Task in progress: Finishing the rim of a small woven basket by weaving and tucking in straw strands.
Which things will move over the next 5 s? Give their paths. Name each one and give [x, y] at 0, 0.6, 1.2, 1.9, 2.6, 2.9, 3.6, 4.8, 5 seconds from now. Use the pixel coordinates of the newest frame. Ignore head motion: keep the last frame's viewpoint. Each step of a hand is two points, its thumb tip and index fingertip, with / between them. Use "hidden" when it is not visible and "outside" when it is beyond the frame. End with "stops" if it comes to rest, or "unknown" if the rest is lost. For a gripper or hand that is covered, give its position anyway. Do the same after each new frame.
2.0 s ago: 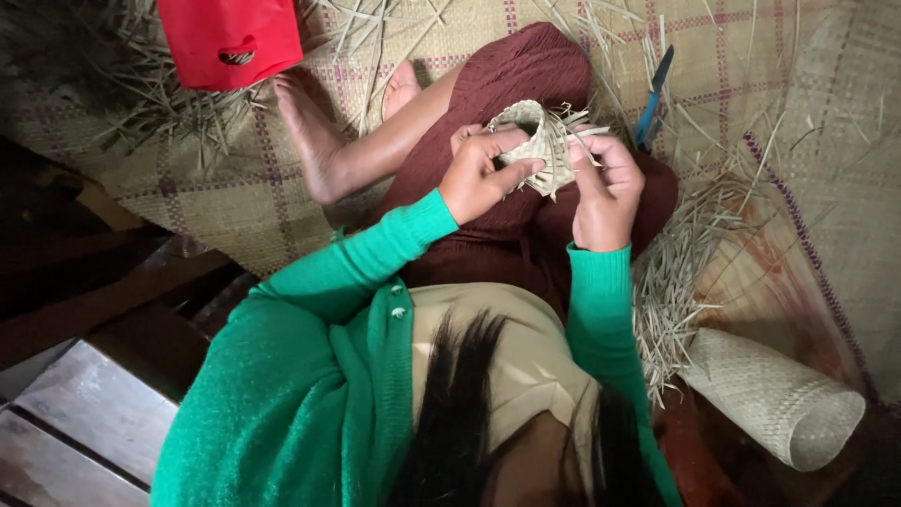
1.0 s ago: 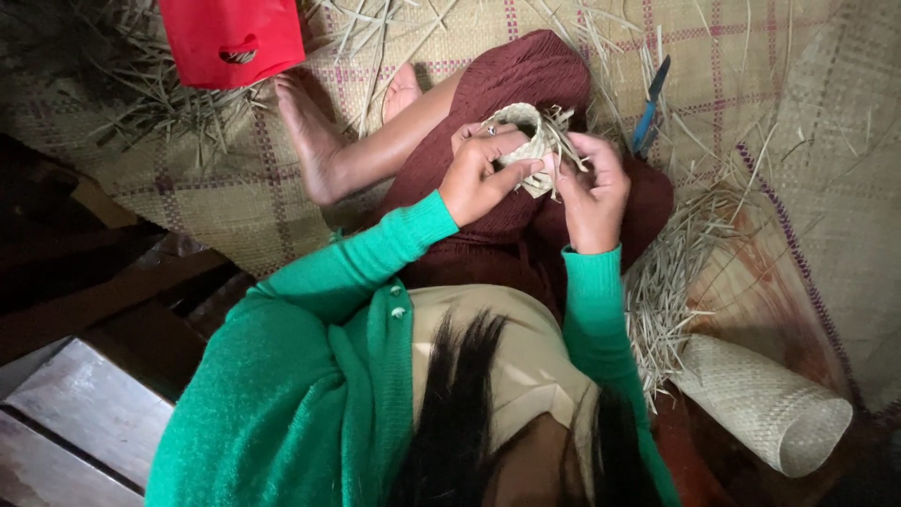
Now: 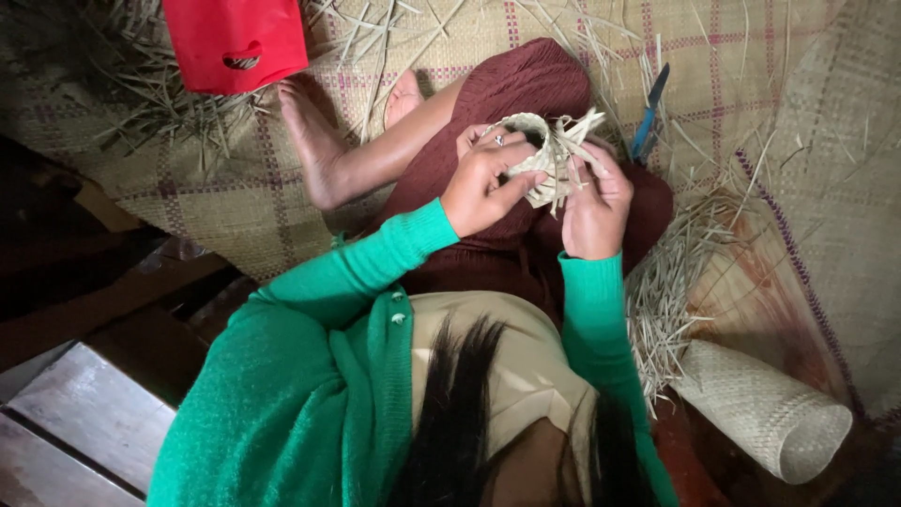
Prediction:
right hand: [566, 157]/[568, 149] [550, 164]/[554, 148] [555, 161]/[566, 172] [558, 171]/[571, 157] [555, 160]/[570, 174] [561, 154]/[574, 172] [559, 163]/[576, 160] stops

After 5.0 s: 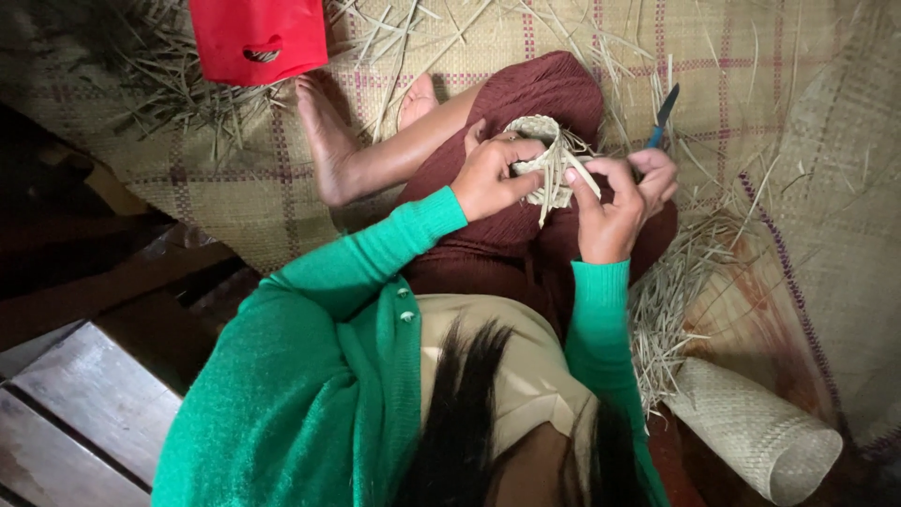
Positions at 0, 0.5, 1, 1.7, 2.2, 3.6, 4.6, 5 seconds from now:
left hand: [543, 182]/[543, 169] [546, 183]/[545, 173] [542, 185]/[550, 167] [542, 176]/[551, 167] [544, 180]/[538, 175] [540, 190]/[540, 184] [532, 193]/[550, 167] [550, 200]/[544, 181]
right hand: [567, 168]/[587, 164] [565, 175]/[580, 165] [563, 182]/[578, 172] [568, 173]/[571, 179] [569, 182]/[574, 169] [590, 180]/[593, 180] [574, 188]/[574, 181] [587, 184]/[582, 183]

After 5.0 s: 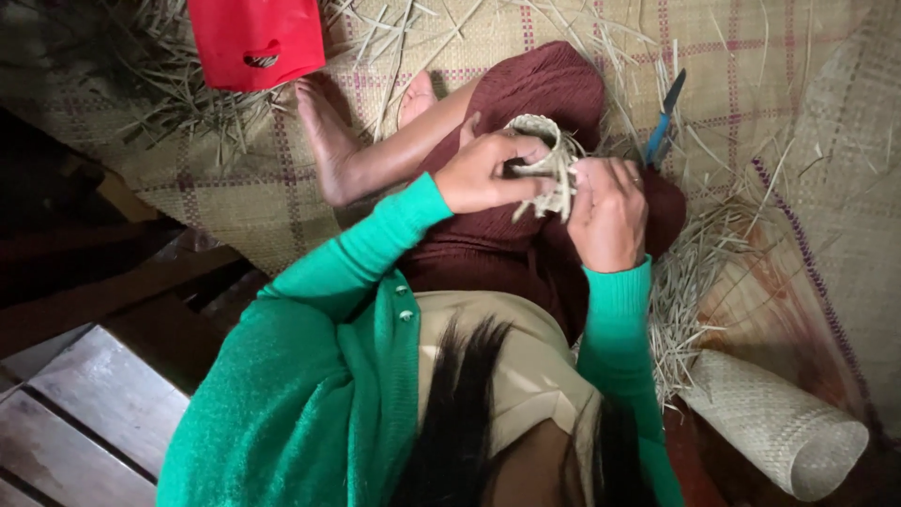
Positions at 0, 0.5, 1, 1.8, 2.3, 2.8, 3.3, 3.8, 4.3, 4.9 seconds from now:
small unfinished woven basket: [543, 163] [538, 159] [555, 148] [550, 152] [559, 148] [555, 147] [553, 149] stops
left hand: [545, 192]/[540, 172] [550, 175]/[536, 185] [547, 169]/[537, 171] [564, 189]/[561, 169] [565, 177]/[546, 170] [563, 170]/[550, 173] [550, 174]/[539, 165] [550, 170]/[537, 166] [553, 167]/[539, 166] [551, 170]/[550, 170]
right hand: [582, 173]/[577, 173] [576, 175]/[566, 166] [589, 177]/[580, 172] [570, 172]/[575, 170] [573, 170]/[590, 177] [580, 167]/[591, 178] [602, 161]/[588, 154] [575, 174]/[574, 168] [567, 167]/[582, 175] [575, 163]/[582, 176]

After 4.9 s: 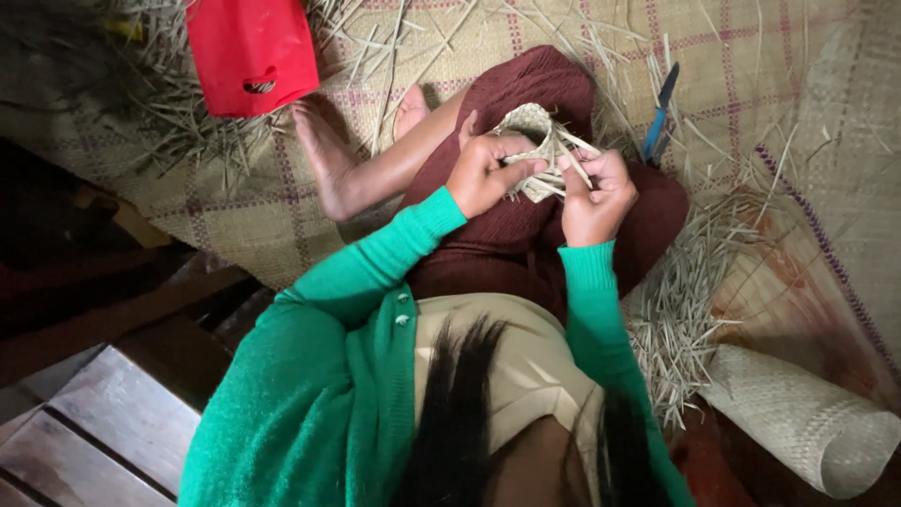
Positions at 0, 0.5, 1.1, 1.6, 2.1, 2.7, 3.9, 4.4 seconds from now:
small unfinished woven basket: [536, 149] [537, 156] [534, 158] [531, 156] [531, 160] [532, 168] [556, 162] [541, 153]
left hand: [541, 169]/[539, 169] [533, 177]/[529, 169] [536, 179]/[525, 174] [537, 170]/[528, 178] [536, 166]/[520, 186] [533, 187]/[508, 194] [543, 177]/[542, 179] [526, 174]/[533, 162]
right hand: [566, 161]/[573, 173] [566, 174]/[569, 154] [550, 184]/[562, 177] [554, 168]/[568, 180] [553, 169]/[570, 183] [545, 180]/[564, 178] [578, 175]/[593, 180] [557, 175]/[565, 170]

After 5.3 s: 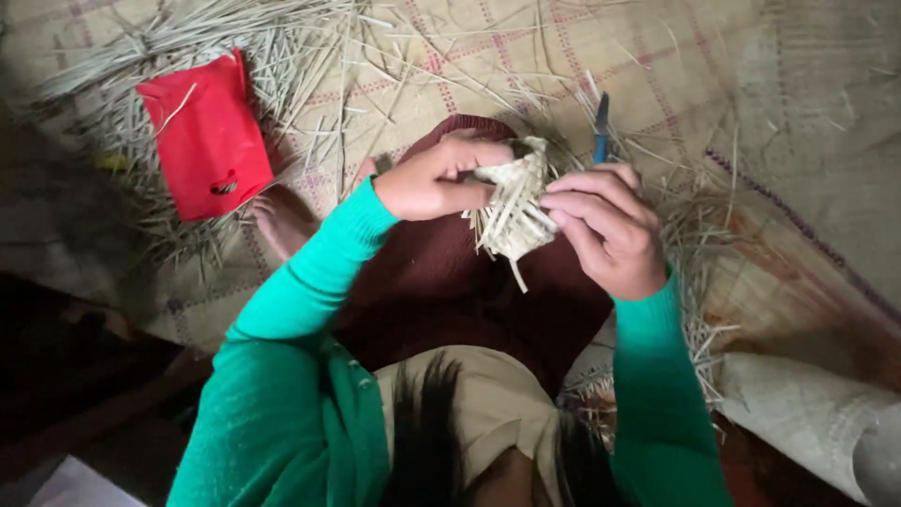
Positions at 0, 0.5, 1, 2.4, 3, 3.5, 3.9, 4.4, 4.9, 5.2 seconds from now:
small unfinished woven basket: [514, 201] [485, 209] [460, 233] [468, 210] [472, 205] [471, 212] [464, 197] [376, 205] [359, 193] [368, 195]
left hand: [484, 197]/[508, 189] [472, 208]/[516, 174] [453, 219]/[486, 182] [452, 192]/[476, 160] [460, 202]/[486, 190] [468, 211]/[488, 192] [464, 193]/[476, 180] [382, 204]/[376, 201] [357, 192]/[349, 188] [355, 194]/[344, 174]
right hand: [553, 206]/[542, 202] [499, 223]/[494, 215] [472, 227]/[481, 218] [497, 197]/[491, 204] [490, 219]/[483, 211] [488, 218]/[482, 215] [511, 178]/[506, 172] outside outside outside

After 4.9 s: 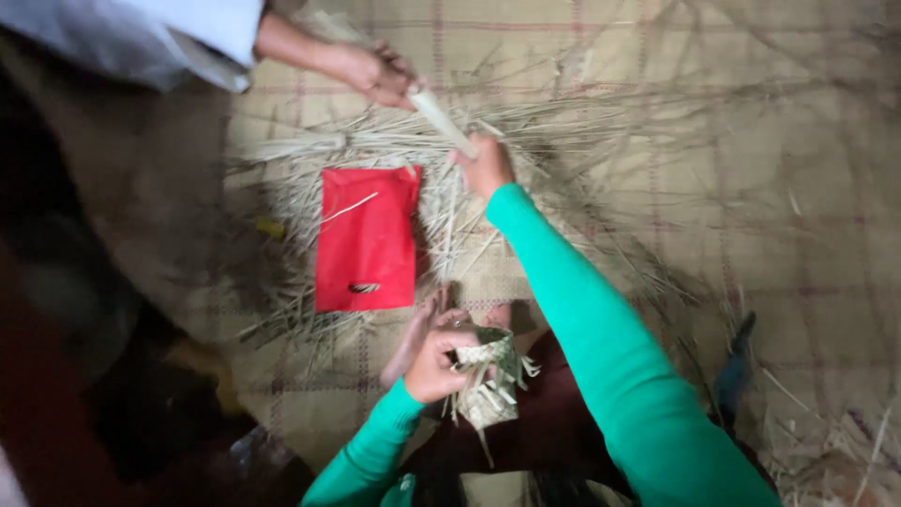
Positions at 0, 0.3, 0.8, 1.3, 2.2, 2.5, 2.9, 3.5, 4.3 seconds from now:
small unfinished woven basket: [489, 376] [492, 367] [488, 353] [516, 359] [546, 347] [547, 370] [534, 372] [530, 362] [514, 360]
bundle of long straw strands: [476, 152] [520, 143] outside hidden hidden hidden hidden hidden hidden
left hand: [487, 374]/[481, 369] [480, 364]/[476, 342] [470, 348]/[475, 320] [499, 356]/[515, 322] [554, 356]/[547, 339] [555, 390]/[542, 376] [557, 403]/[547, 369] [543, 375]/[534, 349] [515, 356]/[515, 347]
right hand: [453, 158]/[464, 137] [519, 161]/[523, 170] [900, 247]/[888, 252] unknown

